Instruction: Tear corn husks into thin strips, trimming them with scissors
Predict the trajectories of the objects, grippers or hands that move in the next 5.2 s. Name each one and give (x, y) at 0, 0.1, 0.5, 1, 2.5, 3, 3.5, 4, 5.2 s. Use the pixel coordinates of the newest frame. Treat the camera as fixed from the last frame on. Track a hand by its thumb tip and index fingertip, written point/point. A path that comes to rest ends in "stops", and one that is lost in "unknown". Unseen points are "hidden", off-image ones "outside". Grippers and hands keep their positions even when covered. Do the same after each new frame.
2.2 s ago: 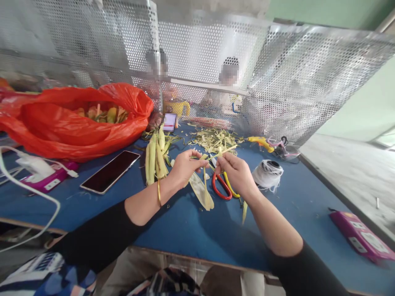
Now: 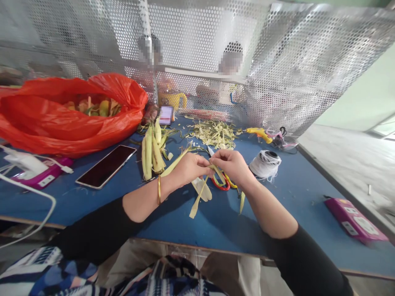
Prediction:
interwoven thin corn husk strips: (212, 168) (213, 171) (217, 179) (204, 165) (200, 152) (200, 147) (200, 147) (196, 153) (201, 159)
left hand: (214, 173)/(213, 174) (216, 176)/(217, 178) (216, 185)/(217, 189) (214, 159)/(210, 166) (205, 152)/(205, 152) (204, 146)/(205, 149) (205, 147)/(203, 151) (203, 150)/(198, 159) (207, 156)/(205, 165)
right hand: (210, 160)/(212, 165) (212, 157)/(214, 163) (233, 139)/(232, 144) (234, 139)/(236, 144) (197, 176)/(203, 183) (209, 158)/(209, 168) (207, 148)/(210, 160) (209, 143)/(213, 160) (204, 144)/(208, 155)

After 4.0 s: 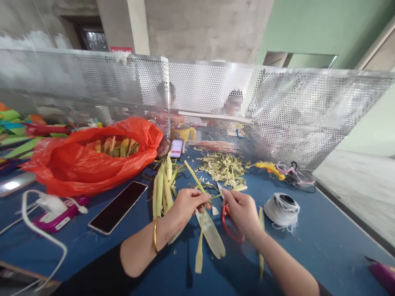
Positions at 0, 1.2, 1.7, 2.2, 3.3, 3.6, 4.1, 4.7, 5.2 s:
interwoven thin corn husk strips: (206, 199) (211, 205) (208, 191) (208, 192) (207, 196) (206, 195) (203, 195) (210, 200) (213, 211)
left hand: (213, 196)/(209, 206) (218, 203)/(215, 212) (212, 196)/(214, 196) (211, 192)/(216, 190) (213, 197)/(208, 195) (211, 193)/(208, 194) (212, 193)/(207, 196) (216, 202)/(213, 205) (220, 211)/(213, 217)
right hand: (219, 188)/(224, 207) (215, 190)/(219, 200) (203, 211)/(205, 218) (201, 207)/(205, 218) (209, 207)/(214, 221) (207, 207)/(209, 221) (217, 199)/(217, 208) (216, 194)/(213, 201) (216, 193)/(221, 206)

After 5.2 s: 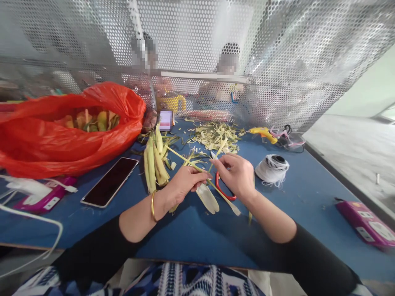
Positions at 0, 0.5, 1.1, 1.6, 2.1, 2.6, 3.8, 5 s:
interwoven thin corn husk strips: (207, 176) (211, 180) (205, 166) (207, 168) (200, 163) (201, 166) (206, 163) (212, 195)
left hand: (214, 176)/(208, 182) (219, 183)/(211, 190) (206, 162)/(209, 165) (207, 168)/(210, 169) (202, 162)/(205, 163) (205, 163)/(206, 168) (205, 178)/(215, 163) (220, 190)/(217, 199)
right hand: (210, 159)/(216, 171) (203, 167)/(206, 173) (212, 167)/(210, 167) (204, 172)/(205, 175) (208, 172)/(213, 181) (209, 174)/(215, 183) (206, 166)/(210, 168) (205, 167)/(209, 174)

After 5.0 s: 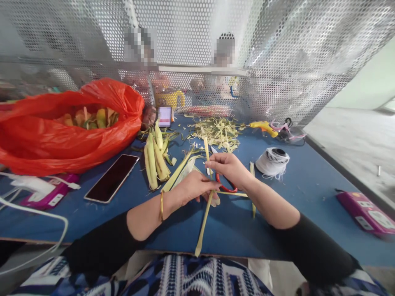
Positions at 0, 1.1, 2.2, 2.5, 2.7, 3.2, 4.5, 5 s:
interwoven thin corn husk strips: (213, 188) (196, 164) (200, 159) (197, 157) (202, 161) stops
left hand: (221, 184)/(218, 192) (199, 156)/(205, 162) (204, 157)/(203, 155) (202, 158)/(199, 159) (208, 163)/(207, 165) (208, 163)/(205, 167) (205, 161)/(204, 162) (208, 163)/(205, 165)
right hand: (205, 161)/(210, 168) (190, 184)/(190, 186) (206, 160)/(209, 164) (202, 171)/(195, 169) (208, 161)/(204, 165) (212, 156)/(212, 160) (211, 159)/(218, 169) (212, 152)/(213, 163)

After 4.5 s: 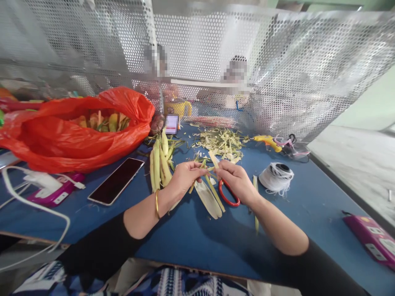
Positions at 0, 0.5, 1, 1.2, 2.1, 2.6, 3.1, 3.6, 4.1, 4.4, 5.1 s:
interwoven thin corn husk strips: (207, 171) (206, 172) (208, 172) (209, 171) (219, 194) (217, 193) (209, 177) (205, 171) (203, 168) stops
left hand: (209, 171)/(208, 172) (212, 173)/(209, 175) (211, 174)/(209, 174) (212, 174)/(209, 174) (222, 201)/(222, 207) (220, 197)/(216, 205) (213, 177)/(210, 182) (216, 178)/(210, 179) (210, 167)/(208, 170) (206, 166)/(206, 169) (207, 166)/(205, 169)
right hand: (215, 169)/(222, 180) (217, 163)/(218, 174) (210, 173)/(219, 185) (211, 172)/(219, 184) (218, 162)/(224, 170) (227, 155)/(227, 163) (215, 170)/(213, 176) (201, 189)/(200, 189) (201, 193)/(199, 194) (199, 200)/(194, 200) (213, 171)/(214, 179)

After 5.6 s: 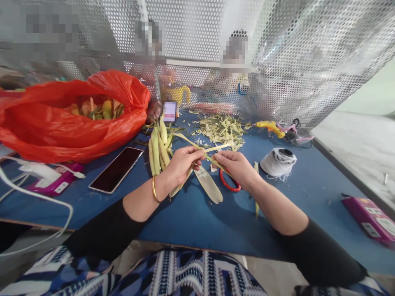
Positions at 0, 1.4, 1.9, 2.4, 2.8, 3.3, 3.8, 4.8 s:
interwoven thin corn husk strips: (204, 153) (216, 175) (217, 174) (211, 166) (209, 164) (213, 166) (208, 155) (207, 160)
left hand: (207, 151)/(204, 156) (225, 175)/(222, 185) (224, 170)/(223, 182) (217, 163)/(219, 174) (215, 158)/(217, 168) (219, 163)/(218, 171) (215, 157)/(214, 156) (215, 160)/(210, 164)
right hand: (212, 157)/(213, 164) (223, 154)/(220, 157) unknown

